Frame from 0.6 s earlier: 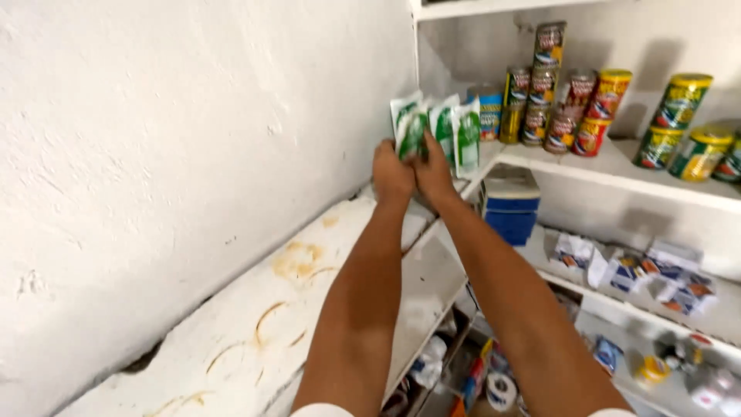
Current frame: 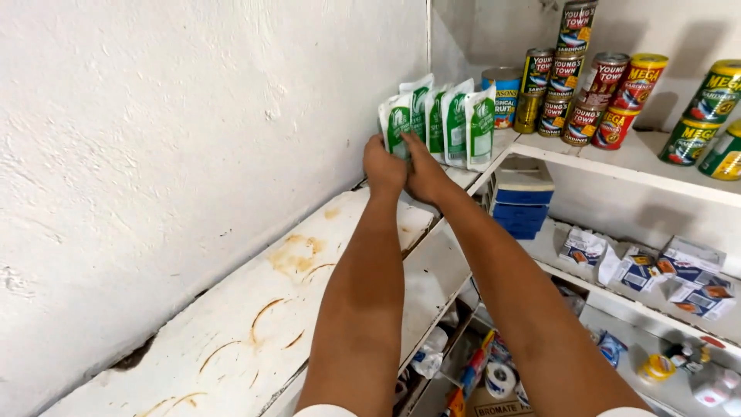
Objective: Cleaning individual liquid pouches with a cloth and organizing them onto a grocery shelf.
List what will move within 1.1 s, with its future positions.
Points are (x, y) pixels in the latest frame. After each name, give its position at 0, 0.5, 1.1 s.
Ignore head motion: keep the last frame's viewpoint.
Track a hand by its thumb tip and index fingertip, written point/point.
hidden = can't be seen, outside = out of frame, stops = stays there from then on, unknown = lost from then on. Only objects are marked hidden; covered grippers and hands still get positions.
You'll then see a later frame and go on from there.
right hand: (410, 168)/(401, 130) (401, 182)/(398, 136) (397, 185)/(401, 146)

